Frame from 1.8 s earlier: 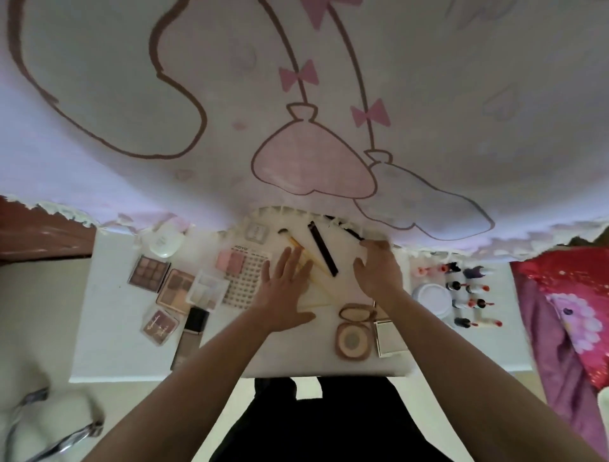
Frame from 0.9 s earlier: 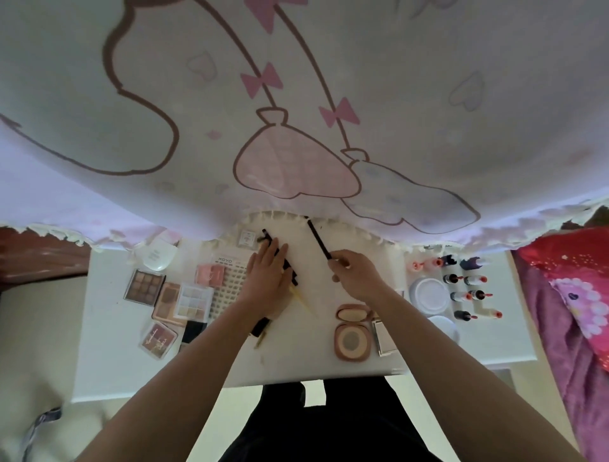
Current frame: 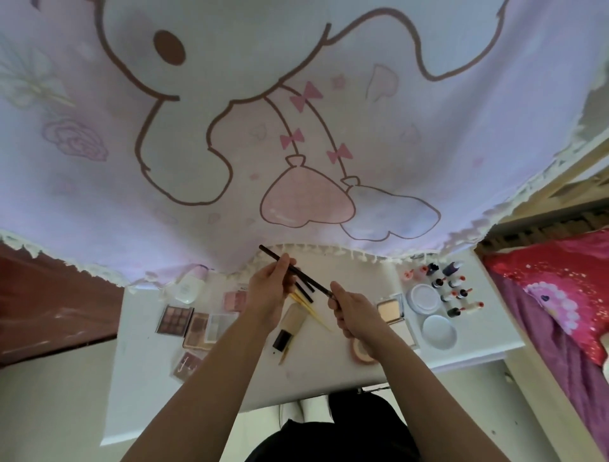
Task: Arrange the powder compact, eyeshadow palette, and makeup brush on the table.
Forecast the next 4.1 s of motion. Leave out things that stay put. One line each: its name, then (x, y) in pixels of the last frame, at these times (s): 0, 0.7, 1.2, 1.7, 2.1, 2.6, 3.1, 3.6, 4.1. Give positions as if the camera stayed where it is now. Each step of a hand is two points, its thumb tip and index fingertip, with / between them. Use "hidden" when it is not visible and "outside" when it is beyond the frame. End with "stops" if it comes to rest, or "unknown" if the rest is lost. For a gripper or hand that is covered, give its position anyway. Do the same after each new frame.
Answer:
long black makeup pencil: (297, 272) (266, 284) (315, 292) (329, 301) (316, 305) (302, 276) (355, 281) (418, 310) (408, 312)
left hand: (286, 259)/(296, 266) (260, 275)/(265, 281) (302, 296)/(306, 297) (322, 307)/(329, 299) (322, 298)/(327, 297) (305, 274)/(308, 275) (353, 274)/(352, 278) (387, 278)/(381, 292) (350, 277)/(349, 283)
right hand: (330, 281)/(332, 307) (390, 280)/(378, 305) (354, 304)/(349, 311) (357, 277)/(351, 279) (344, 269)/(340, 265) (344, 296)/(343, 291) (391, 314)/(387, 312) (430, 345)/(428, 343) (426, 329)/(428, 327)

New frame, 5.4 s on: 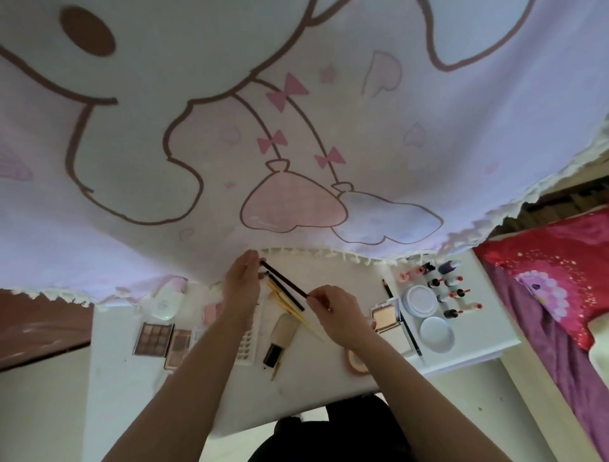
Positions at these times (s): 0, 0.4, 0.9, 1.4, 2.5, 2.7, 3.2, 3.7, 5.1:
black eyeliner pen: (285, 279) (294, 279) (274, 274) (319, 287) (328, 293) (332, 304) (335, 308) stops
black eyeliner pen: (286, 292) (286, 292) (286, 292) (286, 292) (286, 292) (286, 292) (286, 292) (285, 290) (280, 279)
slim black pen cap: hidden hidden (344, 312) (345, 290) (358, 287) (354, 299) (342, 311) stops
left hand: (254, 254)/(260, 254) (279, 263)/(284, 266) (249, 258)/(251, 261) (296, 304)/(298, 297) (332, 298)/(330, 298) (337, 308)/(335, 312) (328, 301)/(330, 310) (281, 337)/(273, 323) (259, 260)/(263, 264)
right hand: (311, 297)/(309, 298) (317, 292)/(303, 304) (339, 310)/(328, 309) (343, 294)/(335, 293) (358, 288)/(356, 281) (354, 298)/(352, 290) (345, 292)/(354, 297) (306, 302)/(304, 296) (315, 295)/(308, 314)

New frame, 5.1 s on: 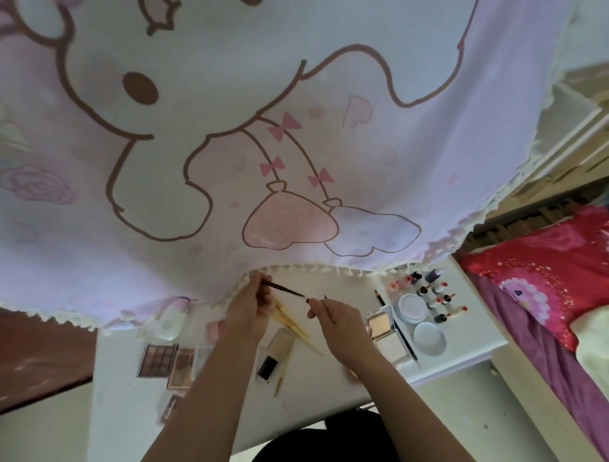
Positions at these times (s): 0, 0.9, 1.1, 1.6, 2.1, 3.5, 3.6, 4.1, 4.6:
black eyeliner pen: (282, 288) (313, 307) (309, 313) (316, 320) (330, 322) stops
slim black pen cap: (310, 301) (324, 293) (344, 290) (331, 305) (335, 320) stops
yellow makeup brush with dark tip: (288, 320) (288, 320) (288, 320) (288, 320) (288, 320) (303, 322) (305, 326) (315, 336) (328, 345)
thin yellow makeup brush: (283, 375) (283, 375) (283, 375) (283, 375) (283, 375) (283, 375) (283, 375) (294, 365) (289, 372)
beige foundation bottle: (281, 345) (281, 345) (281, 345) (281, 345) (281, 345) (266, 333) stops
round black bottle cap: (267, 368) (267, 368) (267, 368) (267, 368) (267, 368) (261, 352) (261, 353) stops
left hand: (261, 273)/(265, 276) (310, 326)/(311, 318) (314, 325)/(312, 322) (322, 327)/(317, 333) (310, 321)/(310, 330) (265, 353)/(255, 355) (273, 356)/(264, 358) (283, 376)/(280, 378) (288, 375)/(288, 362)
right hand: (314, 299)/(308, 318) (325, 297)/(318, 299) (343, 293)/(341, 293) (331, 311)/(333, 307) (334, 300)/(335, 299) (319, 350)/(322, 357) (321, 355)/(323, 360) (328, 354)/(326, 359) (336, 374)/(336, 375)

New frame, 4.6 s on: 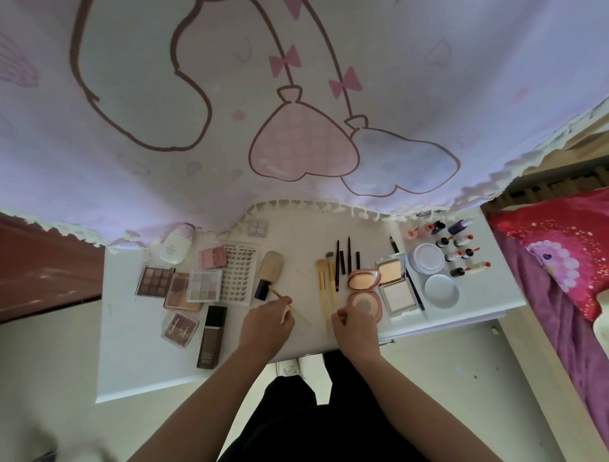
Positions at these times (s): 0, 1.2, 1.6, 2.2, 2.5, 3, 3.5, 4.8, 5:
yellow makeup brush with dark tip: (333, 285) (335, 284) (335, 284) (346, 302) stops
yellow makeup brush with tan bristles: (324, 295) (328, 284) (328, 287) (337, 303) stops
thin yellow makeup brush: (289, 306) (312, 287) stops
beige foundation bottle: (270, 268) (270, 268) (270, 268) (270, 268) (270, 268) (278, 290) (251, 258) (263, 259) (262, 262)
round black bottle cap: (263, 290) (263, 290) (263, 290) (263, 290) (263, 290) (260, 303) (244, 225) (242, 233) (250, 247)
left hand: (289, 309)/(290, 297) (316, 300)/(316, 305) (318, 298)/(315, 302) (274, 289)/(274, 292) (237, 332)/(233, 305) (229, 318)/(232, 287) (240, 232)/(245, 233) (236, 206)/(254, 225) (264, 208)/(241, 247)
right hand: (337, 313)/(337, 315) (338, 306)/(339, 312) (335, 307)/(337, 313) (320, 291)/(322, 284) (294, 284)/(268, 256) (296, 306)/(280, 283) (243, 250)/(249, 263) (241, 269)/(254, 263) (239, 272)/(254, 267)

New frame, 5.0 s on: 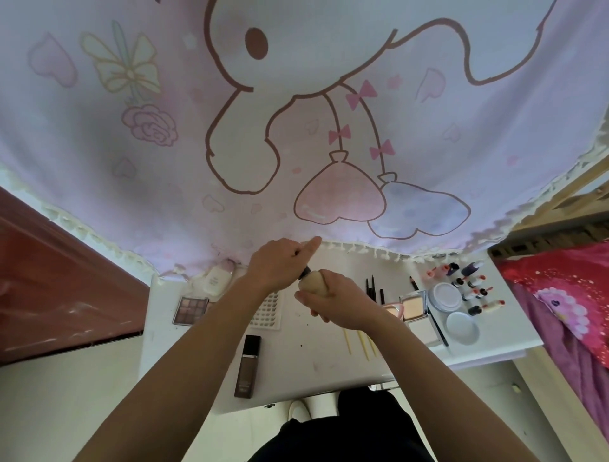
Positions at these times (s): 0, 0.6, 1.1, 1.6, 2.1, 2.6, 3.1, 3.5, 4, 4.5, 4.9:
beige foundation bottle: (313, 285) (345, 287) (344, 261) (331, 253) stops
round black bottle cap: (304, 271) (294, 261) (306, 269) (310, 265) stops
brown rectangular foundation bottle: (246, 375) (246, 375) (246, 375) (246, 375) (246, 375) (246, 375) (261, 324) (275, 310) (223, 315) (294, 284) (314, 283)
square black bottle cap: (251, 345) (251, 345) (251, 345) (251, 345) (251, 345) (257, 350) (281, 306) (297, 303) (413, 249) (348, 283) (343, 274)
left hand: (319, 238)/(298, 270) (297, 242)/(292, 262) (312, 269)/(306, 261) (308, 275)/(303, 260) (240, 319)/(231, 308) (215, 366)/(215, 364) (239, 308)/(248, 320) (262, 277)/(276, 301) (205, 291)/(213, 305) (299, 276)/(297, 277) (325, 282)/(318, 272)
right hand: (296, 292)/(306, 290) (336, 293)/(341, 293) (339, 265)/(342, 253) (331, 267)/(342, 249) (295, 295)/(294, 291) (264, 347)/(250, 334) (271, 306)/(276, 297) (297, 279)/(298, 294) (416, 237)/(413, 244) (343, 277)/(350, 269) (349, 277)/(340, 265)

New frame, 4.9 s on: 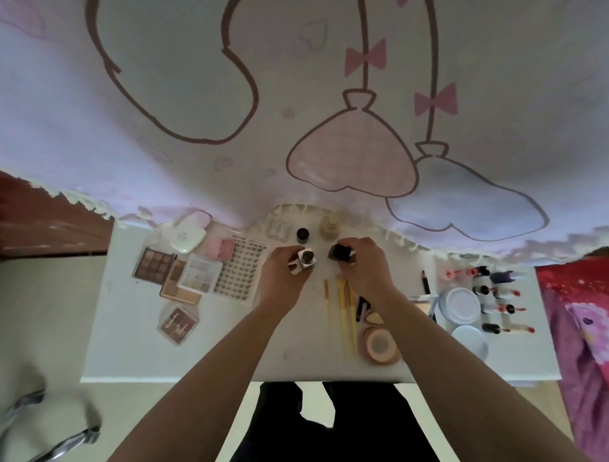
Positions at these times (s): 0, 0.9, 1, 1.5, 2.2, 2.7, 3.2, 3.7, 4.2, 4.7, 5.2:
brown rectangular foundation bottle: (301, 262) (313, 253) stops
white eyeshadow palette with clear lid: (200, 274) (200, 274) (199, 275) (196, 276) (198, 276) (175, 289) (197, 283) (262, 339) (280, 341) (296, 345) (298, 335)
left hand: (314, 265)/(308, 251) (243, 275)/(245, 261) (223, 282)/(225, 260) (162, 306)/(177, 281) (165, 264)/(185, 270) (159, 276)/(184, 269) (181, 277)/(194, 271) (250, 333)/(255, 329) (265, 335)/(267, 330) (274, 341)/(286, 334) (200, 319)/(205, 293)
right hand: (346, 262)/(339, 243) (339, 256)/(338, 246) (318, 253)/(319, 246) (200, 298)/(205, 265) (190, 303)/(208, 283) (196, 300)/(197, 310) (243, 284)/(243, 280) (289, 325)/(298, 306) (312, 346)/(314, 321) (322, 351)/(322, 327) (261, 310)/(264, 291)

